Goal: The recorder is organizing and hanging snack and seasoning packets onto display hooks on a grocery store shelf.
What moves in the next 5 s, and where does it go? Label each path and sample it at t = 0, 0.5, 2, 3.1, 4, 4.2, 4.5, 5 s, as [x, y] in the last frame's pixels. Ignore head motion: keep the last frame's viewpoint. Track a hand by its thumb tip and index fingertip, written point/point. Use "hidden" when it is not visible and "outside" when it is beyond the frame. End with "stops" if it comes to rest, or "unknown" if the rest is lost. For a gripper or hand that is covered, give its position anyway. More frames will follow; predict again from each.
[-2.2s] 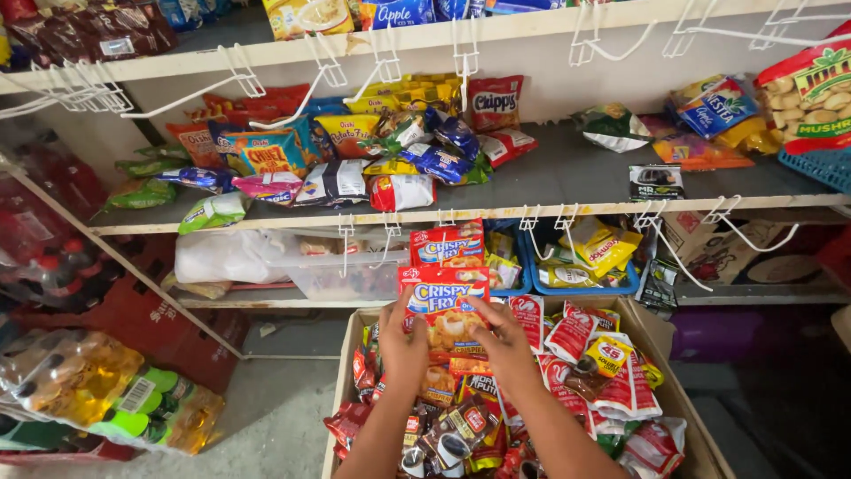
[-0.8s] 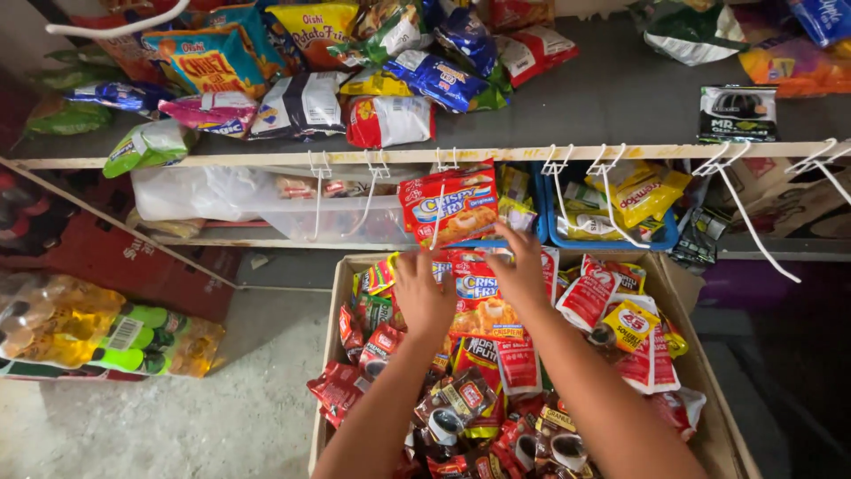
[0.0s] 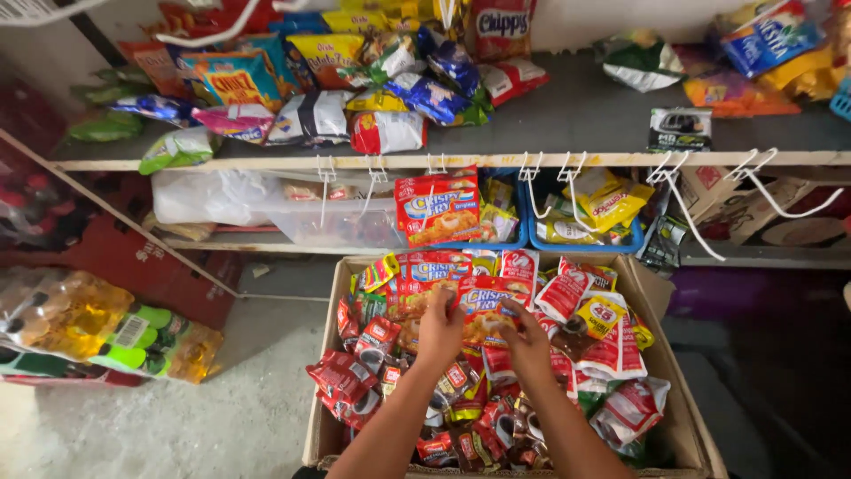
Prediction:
red Crispy Fry packet: [492, 310] [442, 302] [435, 218] stops
red Crispy Fry packet: [433, 278] [433, 278] [433, 278] [445, 289] [501, 354] [509, 352] [483, 350] [427, 298]
left hand: [463, 306]/[452, 298] [405, 299]/[381, 271] [425, 247]/[403, 200] [424, 305]/[397, 287] [458, 379]/[447, 357] [464, 378]/[451, 355] [449, 352]/[449, 335] [390, 307]/[365, 270]
right hand: [501, 327]/[504, 301] [473, 320]/[465, 284] [455, 241]/[462, 207] [463, 336]/[471, 307] [538, 364]/[547, 355] [540, 365]/[538, 357] [531, 361]/[532, 346] [463, 292]/[459, 297]

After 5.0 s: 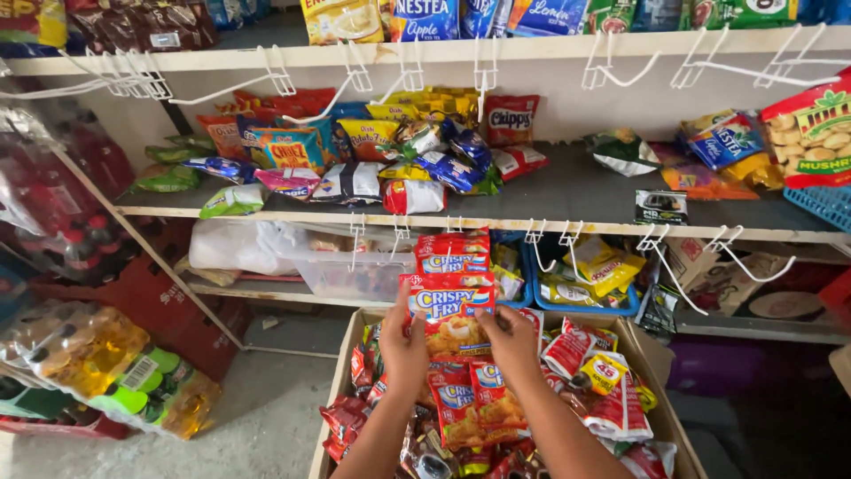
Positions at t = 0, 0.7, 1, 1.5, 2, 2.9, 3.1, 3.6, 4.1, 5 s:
red Crispy Fry packet: [449, 314] [453, 294] [456, 271] [454, 269] [454, 269] [454, 269] [454, 269] [454, 269] [454, 269] hidden
red Crispy Fry packet: [500, 402] [500, 402] [500, 402] [500, 402] [503, 382] [462, 338] [454, 318] [452, 306] [451, 307] [456, 280]
left hand: [421, 316]/[403, 284] [434, 301]/[424, 265] [445, 285]/[431, 249] [450, 320]/[437, 287] [487, 395]/[470, 379] [434, 345]/[426, 309] [423, 331]/[422, 294] [425, 310]/[424, 274] [430, 310]/[426, 275] [440, 289]/[434, 255]
right hand: [479, 312]/[475, 317] [478, 299]/[484, 291] [475, 297]/[481, 269] [496, 339]/[501, 320] [507, 405]/[511, 378] [489, 330]/[485, 328] [479, 316]/[477, 318] [476, 298]/[474, 296] [478, 304]/[474, 306] [480, 280]/[486, 283]

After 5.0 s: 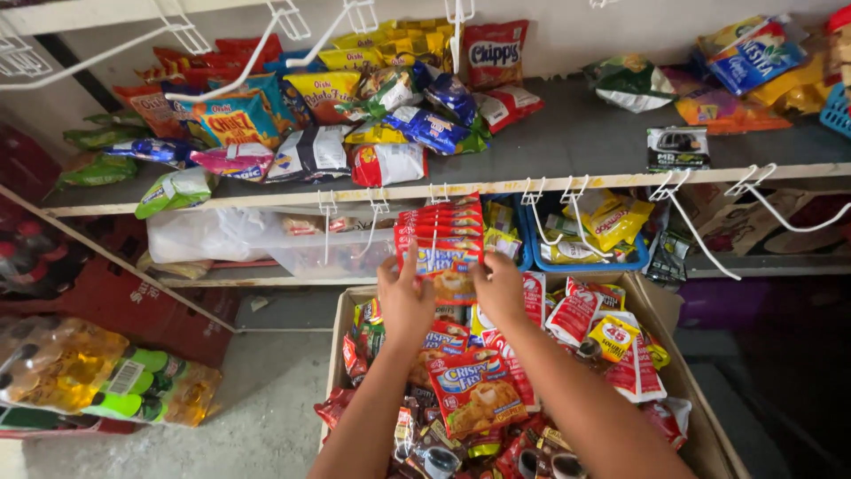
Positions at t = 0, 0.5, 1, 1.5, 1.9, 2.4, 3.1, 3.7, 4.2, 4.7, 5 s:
red Crispy Fry packet: [475, 391] [475, 391] [470, 380] [479, 365] [443, 333] [437, 315] [438, 272] [431, 273] stops
red Crispy Fry packet: [441, 346] [441, 346] [441, 346] [441, 346] [441, 346] [441, 346] [441, 346] [441, 346] [431, 351] [456, 343] [493, 381]
left hand: [425, 281]/[413, 242] [418, 299]/[415, 274] [449, 386]/[439, 348] [438, 385]/[432, 358] [407, 346]/[392, 304] [405, 314]/[386, 274] [422, 276]/[400, 240] [439, 355]/[437, 338] [440, 385]/[443, 374] [451, 362]/[452, 358] [512, 455]/[519, 450]
right hand: [471, 263]/[479, 264] [488, 277]/[495, 269] [490, 405]/[487, 385] [512, 366]/[503, 363] [478, 327]/[470, 329] [468, 310]/[463, 313] [470, 265]/[472, 267] [472, 318]/[473, 316] [468, 414]/[465, 404] [491, 378]/[483, 380] [506, 369]/[488, 375]

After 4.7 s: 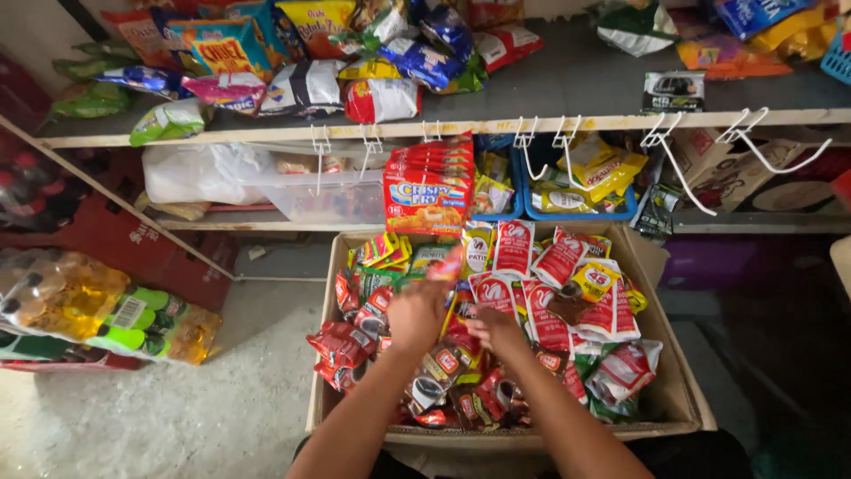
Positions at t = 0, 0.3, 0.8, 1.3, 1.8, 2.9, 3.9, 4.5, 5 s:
red Crispy Fry packet: [445, 273] [479, 307] [439, 273] [423, 241] [424, 241] [430, 185] [427, 183] [469, 264] [707, 312]
white wire display hook: [431, 132] [431, 132] [431, 132] [431, 132] [431, 132] [431, 132] [422, 137] [471, 199] [748, 181]
left hand: [440, 289]/[441, 286] [492, 364]/[499, 359] [420, 271]/[380, 232] [401, 237]/[386, 203] [401, 236]/[385, 202] [409, 203]/[398, 169] [407, 214]/[389, 164] [451, 262]/[414, 222] [688, 283]/[676, 203]
right hand: [478, 309]/[471, 313] [492, 300]/[476, 306] [456, 263]/[450, 259] [439, 224]/[433, 230] [443, 223]/[434, 234] [435, 197]/[423, 202] [422, 189]/[416, 181] [480, 267]/[462, 264] [749, 287]/[703, 283]

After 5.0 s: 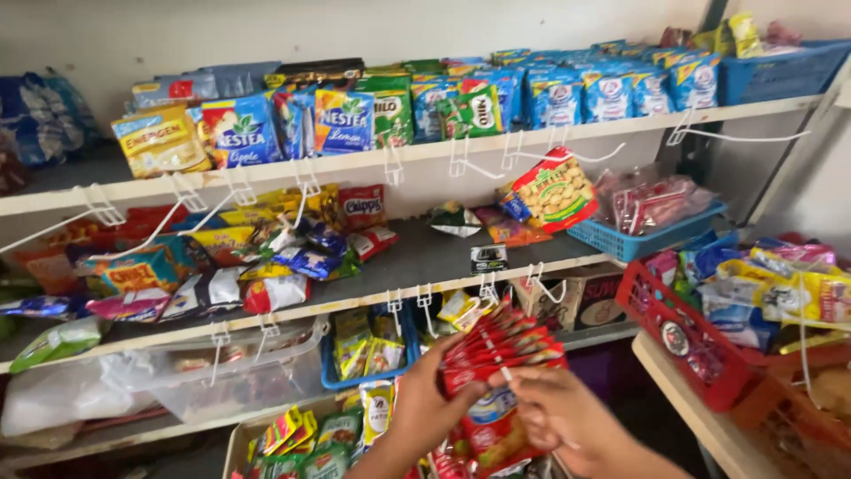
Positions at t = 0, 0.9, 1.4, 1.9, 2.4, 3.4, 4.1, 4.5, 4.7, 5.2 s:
red Crispy Fry packet: [500, 406] [673, 210] [639, 191] [631, 181] [632, 182] [639, 193] [639, 193] hidden hidden hidden
white wire display hook: [485, 317] [632, 141] [623, 135] [617, 126] [615, 130] [628, 132] hidden hidden hidden hidden
white wire display hook: [459, 164] [459, 164] [459, 164] [459, 164] [459, 164] [509, 157] [399, 359] [347, 352] [340, 327] [332, 319]
left hand: [482, 388]/[462, 336] [650, 172]/[634, 145] [624, 160]/[637, 141] [610, 152]/[624, 127] [604, 164]/[621, 135] [539, 180]/[539, 151] [412, 396]/[414, 372] [343, 383]/[346, 362] [333, 349]/[333, 328] [327, 331]/[327, 317]
right hand: [516, 382]/[496, 386] [681, 168]/[668, 175] [647, 157]/[639, 159] [640, 146]/[628, 145] [645, 149]/[620, 154] [567, 149]/[562, 151] [417, 410]/[415, 398] [337, 383]/[339, 376] [325, 349]/[328, 346] [313, 329]/[317, 327]

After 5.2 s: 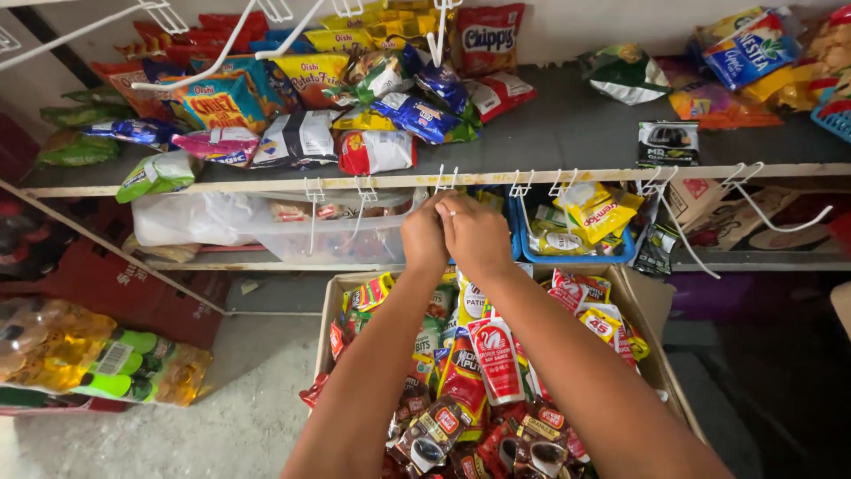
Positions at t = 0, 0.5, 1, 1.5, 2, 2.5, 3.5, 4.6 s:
white wire display hook: [445, 186] [446, 194] [448, 204] [446, 213] stops
brown coffee sachet: [429, 435] [429, 435] [429, 435] [429, 435] [451, 439] [466, 355] [459, 287] [446, 229]
left hand: [449, 207]/[451, 190] [444, 232]/[451, 206] [448, 260]/[444, 230] [454, 427]/[444, 399] [435, 451]/[428, 419] [448, 368]/[435, 338] [444, 291]/[429, 279] [430, 321]/[434, 305]
right hand: [439, 206]/[442, 203] [438, 243]/[443, 240] [463, 279]/[461, 247] [496, 404]/[493, 392] [476, 436]/[480, 415] [486, 356]/[480, 336] [473, 280]/[472, 270] [470, 298]/[476, 272]

